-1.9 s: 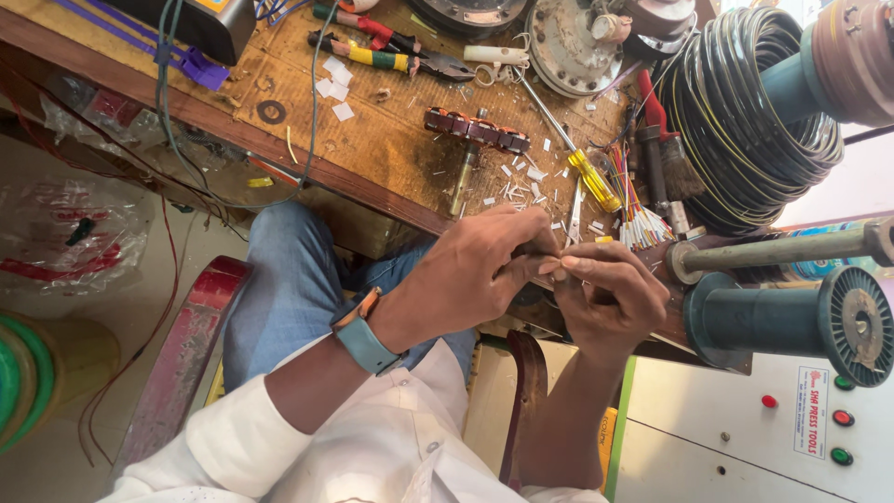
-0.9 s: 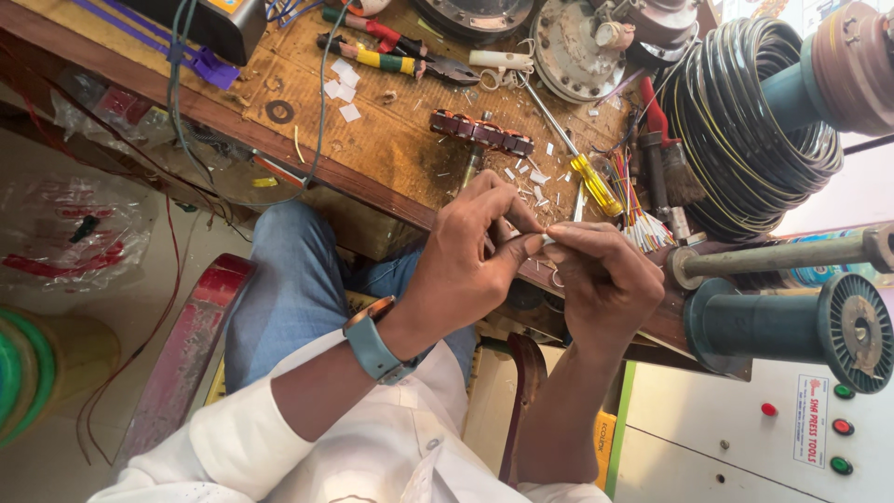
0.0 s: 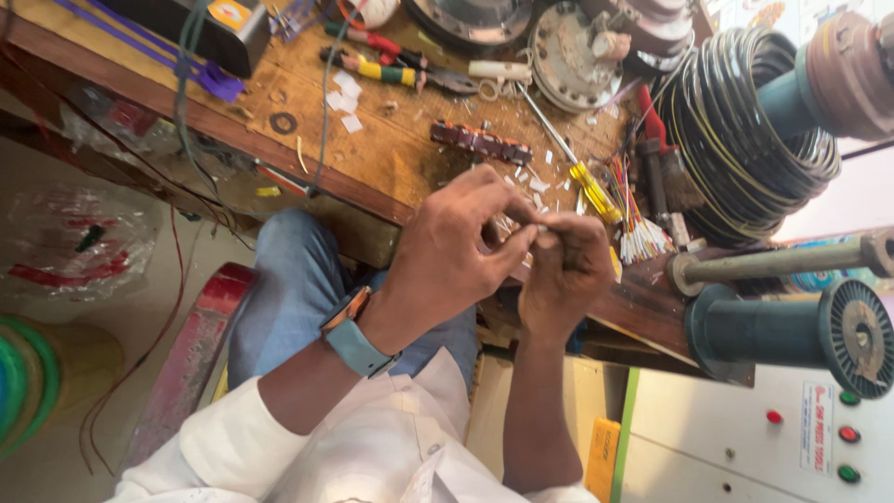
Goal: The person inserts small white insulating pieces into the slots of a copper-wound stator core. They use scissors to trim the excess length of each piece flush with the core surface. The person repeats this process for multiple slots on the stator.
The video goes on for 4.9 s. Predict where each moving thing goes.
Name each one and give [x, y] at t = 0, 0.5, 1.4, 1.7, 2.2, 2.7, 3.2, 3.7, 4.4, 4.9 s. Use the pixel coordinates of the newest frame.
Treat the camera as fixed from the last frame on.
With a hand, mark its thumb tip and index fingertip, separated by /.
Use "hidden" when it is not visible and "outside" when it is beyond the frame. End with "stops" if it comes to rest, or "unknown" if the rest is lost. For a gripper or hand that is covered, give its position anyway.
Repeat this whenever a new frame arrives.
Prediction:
copper-wound stator core with shaft: [481, 144] [481, 144] [481, 144] [487, 152] [485, 158] [482, 162] [477, 168] [470, 165] [486, 171] [492, 169]
small white insulating piece: [541, 226] [531, 253] [604, 250] [621, 250] [552, 161] [525, 161] [517, 158] [507, 152] [521, 167] [525, 167]
left hand: [531, 234]/[525, 220] [521, 271]/[534, 234] [480, 192]/[513, 142] [487, 156]/[506, 110] [501, 167]/[497, 124] [502, 169]/[509, 129] [511, 167]/[512, 135] [499, 155]/[509, 119] [515, 169]/[515, 153] [519, 168]/[515, 156]
right hand: [545, 224]/[553, 222] [544, 250]/[547, 244] [609, 255]/[603, 253] [627, 257]/[624, 253] [556, 161]/[563, 157] [539, 161]/[536, 157] [530, 157]/[526, 152] [517, 152]/[514, 145] [536, 171]/[532, 168] [538, 170]/[535, 167]

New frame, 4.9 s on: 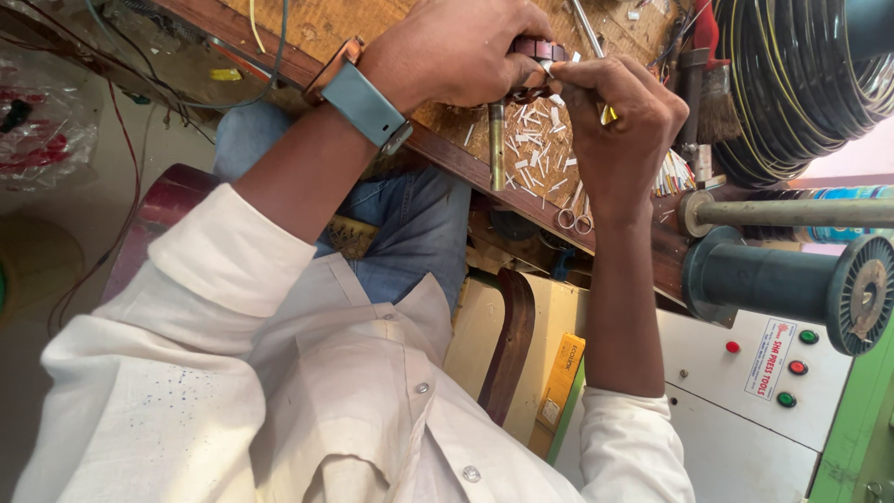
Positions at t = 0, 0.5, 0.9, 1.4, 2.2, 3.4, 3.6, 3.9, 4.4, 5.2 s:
copper-wound stator core with shaft: [513, 64] [517, 61] [504, 57] [507, 91] [501, 106] [501, 110] [498, 111] [514, 100] [497, 108] [481, 73]
small white insulating piece: [548, 66] [545, 61] [539, 80] [531, 102] [519, 117] [522, 124] [519, 127] [533, 114] [510, 123] [491, 80]
left hand: [536, 67]/[533, 50] [538, 64]/[541, 41] [534, 57]/[538, 31] [517, 117]/[535, 63] [505, 122]/[506, 72] [518, 123]/[508, 79] [518, 128]/[502, 85] [519, 122]/[522, 76] [461, 122]/[497, 83] [482, 90]/[487, 43]
right hand: [563, 71]/[561, 68] [557, 71]/[556, 60] [539, 61]/[543, 56] [520, 107]/[555, 60] [513, 125]/[541, 71] [521, 126]/[537, 81] [525, 126]/[529, 84] [532, 130]/[549, 76] [520, 136]/[516, 87] [488, 100]/[488, 38]

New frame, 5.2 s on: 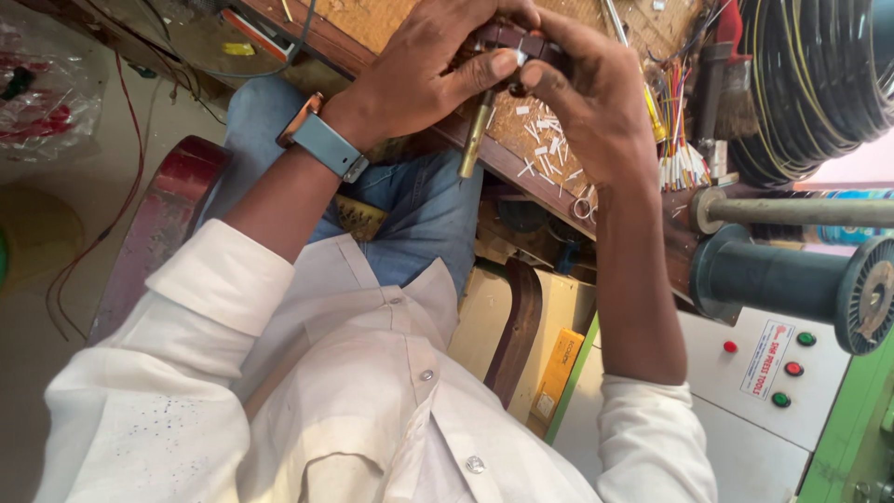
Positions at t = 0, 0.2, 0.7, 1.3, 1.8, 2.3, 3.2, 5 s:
copper-wound stator core with shaft: [508, 49] [510, 61] [513, 62] [514, 66] [507, 37] [515, 67] [518, 97] [525, 15]
small white insulating piece: [518, 57] [522, 62] [518, 61] [518, 73] [529, 39] [531, 79] [530, 115] hidden
left hand: [510, 67]/[517, 19] [523, 78]/[533, 35] [531, 73]/[534, 37] [543, 79]/[538, 41] [514, 66]/outside [521, 86]/[519, 37] [523, 120]/[514, 74] [485, 35]/[447, 2]
right hand: [516, 76]/[518, 14] [530, 82]/[535, 11] [535, 81]/[538, 11] [536, 82]/[545, 14] [546, 37]/outside [543, 85]/[559, 37] [540, 112]/[549, 70] [640, 210]/[634, 197]

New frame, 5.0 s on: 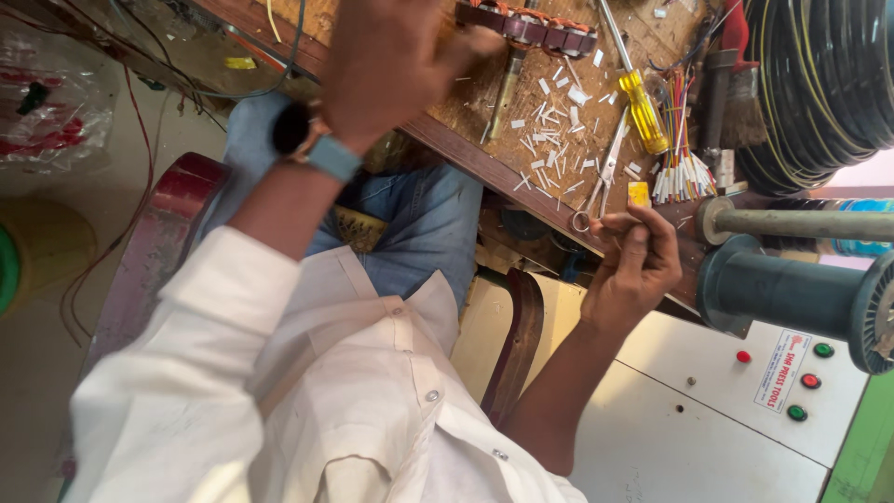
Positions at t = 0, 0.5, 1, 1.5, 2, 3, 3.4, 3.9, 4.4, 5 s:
steel scissors: [608, 172] [608, 172] [608, 172] [600, 206] [618, 266] [523, 190] [514, 184] [497, 172] [558, 169] [537, 181]
small white insulating piece: hidden [364, 2] [407, 113] [482, 150] [567, 173] [531, 141] [519, 137] [497, 126] [531, 92] [550, 119]
left hand: [480, 49]/[443, 15] [361, 39]/outside [406, 140]/[399, 108] [472, 155]/[480, 140] [567, 163]/[568, 150] [531, 124]/[526, 116] [514, 120]/[512, 112] [497, 110]/[494, 110] [515, 100]/[512, 106] [549, 103]/[548, 93]
right hand: [642, 223]/[636, 209] [677, 246]/[673, 232] [618, 227]/[622, 219] [582, 259]/[611, 232] [531, 278]/[543, 230] [486, 302]/[471, 233] [484, 305]/[458, 232] [473, 288]/[459, 243] [533, 278]/[496, 218] [512, 296]/[477, 217]

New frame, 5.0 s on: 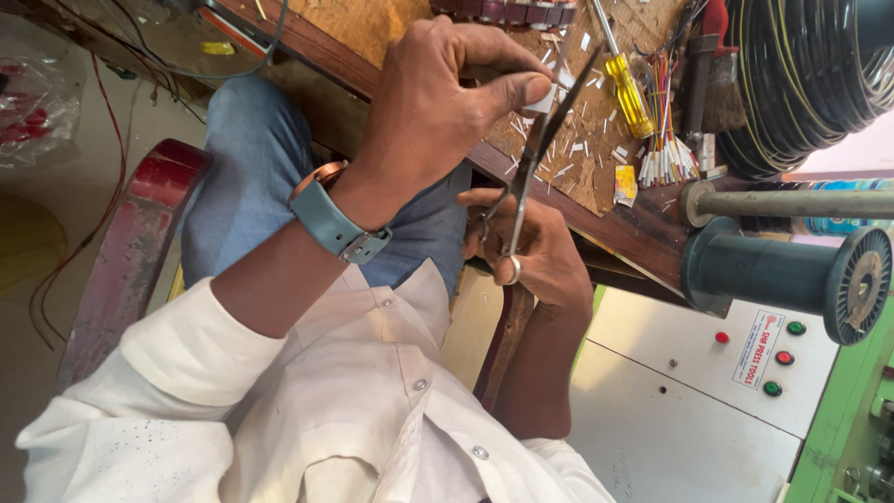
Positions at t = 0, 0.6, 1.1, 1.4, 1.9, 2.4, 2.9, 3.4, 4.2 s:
steel scissors: [529, 161] [517, 160] [545, 155] [654, 179] [530, 179] [512, 186] [521, 200] [524, 201] [567, 169]
small white insulating piece: [541, 99] [528, 109] [508, 74] [485, 58] [528, 111] [531, 142] [535, 161] [534, 181] [572, 228]
left hand: [539, 83]/[538, 73] [534, 81]/[528, 80] [513, 53]/[507, 51] [488, 60]/[520, 58] [527, 99]/[528, 90] [534, 121]/[528, 108] [538, 143]/[532, 128] [537, 163]/[533, 152] [569, 223]/[573, 220]
right hand: [505, 278]/[467, 202] [478, 287]/[457, 205] [491, 253]/[484, 209] [601, 255]/[574, 198] [495, 288]/[465, 212] [464, 302]/[444, 217] [468, 315]/[452, 221] [455, 303]/[457, 236] [564, 210]/[572, 182]

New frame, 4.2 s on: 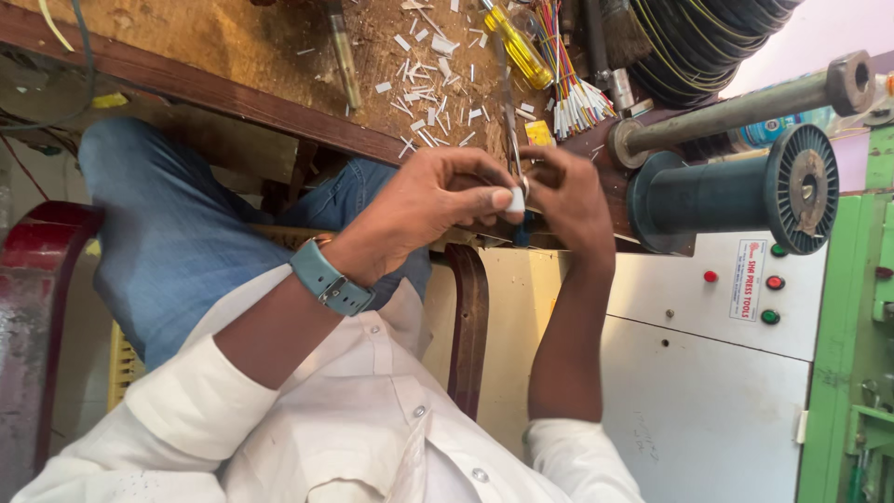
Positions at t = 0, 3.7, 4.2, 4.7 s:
steel scissors: [513, 140] [484, 107] stops
small white insulating piece: [514, 200] [488, 231] [491, 216] [395, 182]
left hand: [509, 195]/[514, 191] [475, 231]/[480, 220] [480, 216]/[486, 204] [386, 184]/[379, 169]

